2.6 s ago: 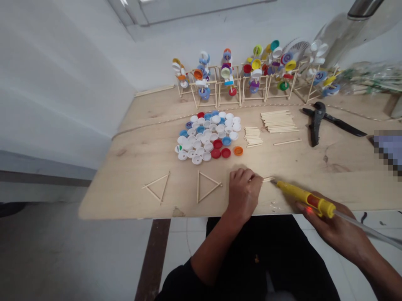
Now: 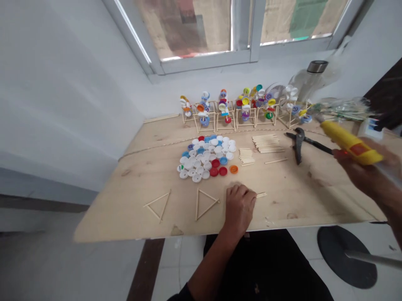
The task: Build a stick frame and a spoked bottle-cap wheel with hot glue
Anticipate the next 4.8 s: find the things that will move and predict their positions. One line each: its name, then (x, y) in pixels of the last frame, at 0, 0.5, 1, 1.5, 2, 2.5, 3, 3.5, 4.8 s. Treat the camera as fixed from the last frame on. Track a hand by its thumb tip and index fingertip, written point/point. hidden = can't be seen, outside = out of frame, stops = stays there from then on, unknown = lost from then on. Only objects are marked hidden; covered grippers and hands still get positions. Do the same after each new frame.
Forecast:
yellow hot glue gun: hidden (308, 149) (306, 155) (311, 158) stops
thin wooden stick: (258, 195) (257, 195) (258, 194) (257, 194) (255, 195) (253, 193) (244, 189) (251, 192) (249, 191)

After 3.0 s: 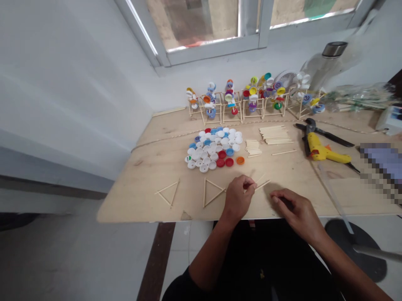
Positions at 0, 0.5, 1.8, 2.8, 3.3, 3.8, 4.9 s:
wooden stick triangle: (212, 191) (212, 191) (212, 191) (212, 191) (212, 191) (220, 190) (231, 183)
thin wooden stick: (250, 179) (256, 183) (255, 181) (215, 189) (194, 193) (202, 187) (221, 180)
left hand: (253, 186)/(255, 188) (255, 189)/(257, 190) (254, 188)/(257, 190) (188, 183)/(186, 181) (193, 194)/(196, 196) (200, 190)/(202, 191) (217, 184)/(218, 186)
right hand: (274, 199)/(270, 198) (273, 202)/(269, 201) (266, 197)/(260, 192) (267, 199)/(261, 190) (230, 195)/(230, 192) (233, 188)/(235, 191) (239, 178)/(240, 181)

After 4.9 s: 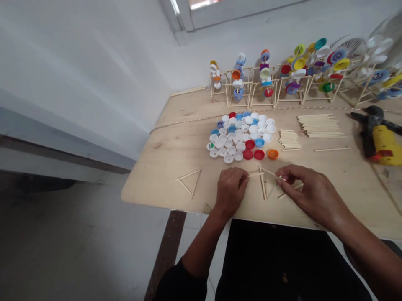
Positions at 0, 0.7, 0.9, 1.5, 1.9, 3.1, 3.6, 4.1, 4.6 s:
left hand: (246, 179)/(247, 181) (247, 173)/(248, 177) (248, 172)/(249, 176) (248, 173)/(250, 175) (247, 173)/(250, 174) (257, 172)/(257, 175) (254, 175)/(257, 172) (254, 193)/(261, 192) (270, 209)/(277, 211)
right hand: (281, 178)/(279, 180) (279, 179)/(277, 180) (278, 179)/(276, 179) (278, 180)/(276, 179) (278, 179)/(275, 180) (274, 181)/(272, 180) (281, 180)/(278, 174) (319, 185)/(314, 181) (313, 183)/(313, 184)

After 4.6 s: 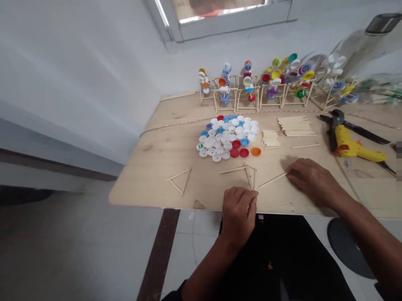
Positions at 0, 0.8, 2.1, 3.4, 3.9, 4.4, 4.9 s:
thin wooden stick: (274, 179) (285, 179) (240, 186) (246, 187) stops
left hand: (251, 198)/(258, 199) (270, 200)/(279, 198) (234, 189)/(239, 189) (243, 189)/(246, 191) stops
right hand: (290, 175)/(290, 176) (310, 191)/(312, 192) (262, 182)/(262, 181) (253, 183)/(256, 183) stops

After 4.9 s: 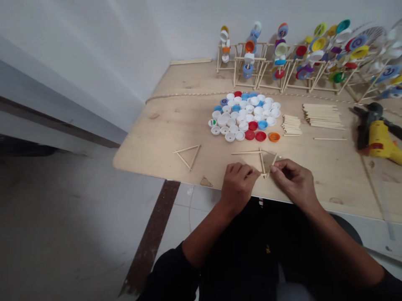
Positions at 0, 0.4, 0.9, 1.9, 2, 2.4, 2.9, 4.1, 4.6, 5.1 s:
right hand: (272, 169)/(273, 171) (272, 169)/(272, 172) (272, 170)/(272, 171) (275, 171)/(271, 170) (276, 171)/(272, 170) (278, 179)/(275, 175) (276, 180)/(272, 176) (273, 179)/(270, 174) (270, 174)/(268, 171) (270, 174)/(267, 171)

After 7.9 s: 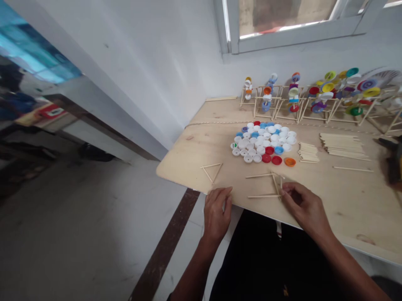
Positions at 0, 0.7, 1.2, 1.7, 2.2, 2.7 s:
wooden stick triangle: (278, 182) (277, 184) (278, 184) (281, 183) (312, 188) (327, 193)
wooden stick triangle: (212, 171) (213, 172) (219, 176) (227, 183) (257, 182) (269, 182)
thin wooden stick: (259, 176) (259, 176) (260, 177) (263, 175) (292, 177) (305, 179)
thin wooden stick: (263, 196) (263, 197) (263, 197) (265, 196) (291, 198) (304, 200)
left hand: (227, 197)/(231, 190) (204, 170)/(205, 168) (210, 175)/(208, 179) (217, 182)/(213, 182) (247, 176)/(244, 177) (253, 174)/(255, 175)
right hand: (282, 192)/(282, 191) (301, 201)/(300, 199) (286, 191)/(284, 189) (283, 188)/(283, 193) (314, 196)/(312, 199) (340, 203)/(337, 200)

